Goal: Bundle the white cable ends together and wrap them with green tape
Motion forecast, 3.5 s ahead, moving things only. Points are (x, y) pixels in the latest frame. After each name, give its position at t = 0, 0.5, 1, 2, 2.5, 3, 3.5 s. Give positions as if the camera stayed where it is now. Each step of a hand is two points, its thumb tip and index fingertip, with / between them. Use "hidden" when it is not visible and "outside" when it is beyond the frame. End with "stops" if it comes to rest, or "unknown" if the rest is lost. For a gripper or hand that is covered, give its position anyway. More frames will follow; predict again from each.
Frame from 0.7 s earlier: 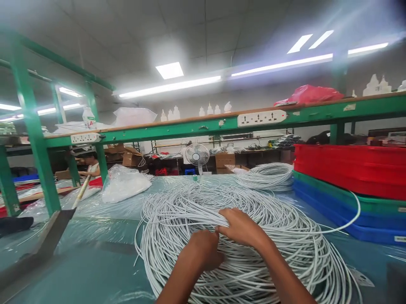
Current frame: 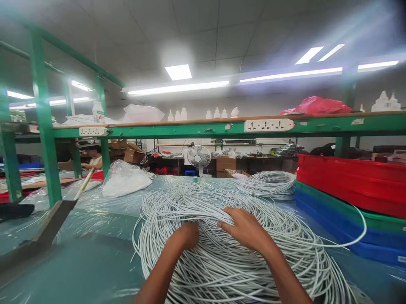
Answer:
bunch of white cables: (208, 216) (202, 229) (195, 226) (190, 224) (189, 221) (192, 223) (192, 224)
left hand: (203, 231)/(203, 230) (190, 212)/(193, 211) (185, 210)/(194, 206) (187, 209)/(193, 209) (188, 207)/(196, 204) (188, 211)/(194, 209) (186, 210)/(193, 206)
right hand: (220, 222)/(222, 215) (225, 254)/(229, 255) (203, 249)/(210, 244) (198, 213)/(204, 223) (196, 216)/(198, 220) (204, 210)/(204, 214) (204, 207)/(206, 208)

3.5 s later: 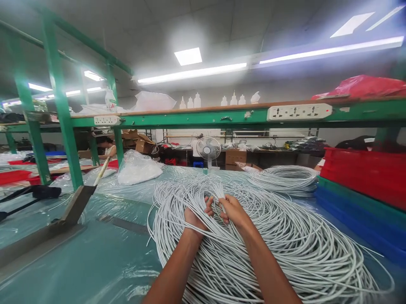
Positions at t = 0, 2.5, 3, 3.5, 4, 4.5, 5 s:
bunch of white cables: (206, 215) (185, 211) (202, 196) (211, 187) (211, 189) (219, 193) (196, 188)
left hand: (200, 201)/(207, 198) (168, 175)/(171, 175) (214, 188)/(218, 197) (219, 187)/(221, 196) (221, 190)/(222, 199) (231, 196)/(232, 205) (208, 176)/(210, 184)

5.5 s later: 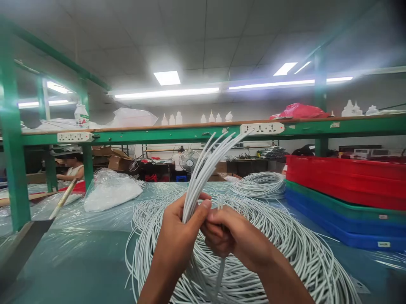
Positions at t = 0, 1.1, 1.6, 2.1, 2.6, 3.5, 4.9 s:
bunch of white cables: (192, 207) (191, 209) (190, 205) (200, 208) (201, 208) (201, 206) (208, 207)
left hand: (211, 200)/(208, 203) (214, 211)/(210, 216) (208, 199)/(208, 205) (209, 203)/(207, 220) (212, 205)/(212, 221) (212, 202)/(215, 223) (216, 207)/(213, 229)
right hand: (207, 215)/(225, 232) (207, 240)/(217, 249) (208, 205)/(216, 221) (231, 183)/(227, 185) (238, 180)/(241, 189) (240, 180)/(240, 185) (226, 187)/(216, 198)

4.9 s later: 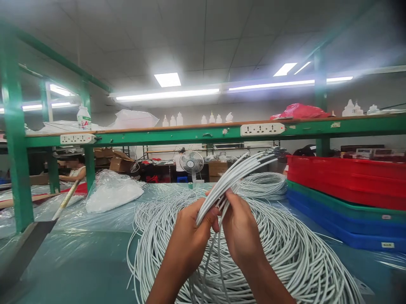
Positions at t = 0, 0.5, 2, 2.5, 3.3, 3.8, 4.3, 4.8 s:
bunch of white cables: (209, 207) (197, 212) (220, 217) (216, 222) (224, 219) (224, 219) (225, 219) (219, 216)
left hand: (217, 207)/(215, 229) (203, 200)/(210, 218) (218, 206)/(222, 219) (202, 195)/(208, 205) (212, 209)/(225, 226) (215, 212)/(228, 227) (214, 212)/(226, 227) (204, 195)/(206, 204)
right hand: (227, 187)/(217, 199) (246, 176)/(246, 192) (254, 174)/(252, 186) (257, 176)/(254, 180) (255, 173)/(260, 182) (255, 174)/(261, 183) (251, 176)/(263, 188) (254, 173)/(254, 183)

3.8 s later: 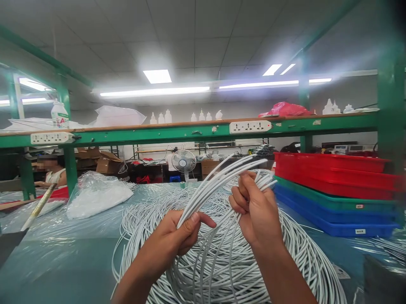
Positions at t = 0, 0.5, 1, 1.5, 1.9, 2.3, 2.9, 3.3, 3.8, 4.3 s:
bunch of white cables: (209, 220) (211, 219) (205, 216) (205, 212) (209, 216) (211, 215) (212, 214) (211, 215) (214, 214) (217, 217)
left hand: (200, 213)/(214, 227) (199, 212)/(213, 227) (189, 195)/(193, 204) (185, 193)/(185, 199) (198, 203)/(191, 220) (201, 205)/(193, 223) (201, 204)/(193, 223) (200, 205)/(193, 223) (198, 203)/(200, 221) (198, 205)/(203, 218)
right hand: (240, 171)/(246, 180) (236, 174)/(248, 185) (239, 170)/(240, 180) (236, 171)/(235, 181) (245, 173)/(241, 183) (249, 173)/(241, 180) (248, 172)/(240, 180) (247, 172)/(239, 180) (251, 173)/(253, 186) (247, 169)/(245, 175)

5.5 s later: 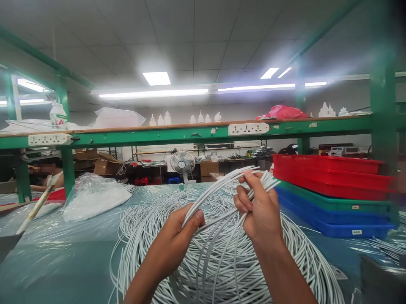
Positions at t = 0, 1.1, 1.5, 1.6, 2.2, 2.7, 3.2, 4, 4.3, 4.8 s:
bunch of white cables: (219, 221) (200, 238) (198, 236) (198, 236) (205, 237) (203, 247) (204, 238) (195, 245) (199, 242) (192, 242)
left hand: (203, 211)/(201, 229) (187, 215)/(190, 221) (191, 210)/(185, 236) (183, 203)/(184, 227) (153, 188)/(158, 197) (181, 198)/(185, 196) (200, 208)/(205, 212) (188, 207)/(186, 224) (191, 207)/(190, 231) (192, 209)/(197, 224)
right hand: (246, 172)/(249, 179) (198, 199)/(202, 207) (200, 196)/(197, 208) (205, 191)/(201, 200) (250, 172)/(252, 187) (228, 178)/(231, 199) (210, 183)/(219, 195) (188, 201)/(191, 210) (201, 191)/(207, 205) (197, 194)/(199, 207)

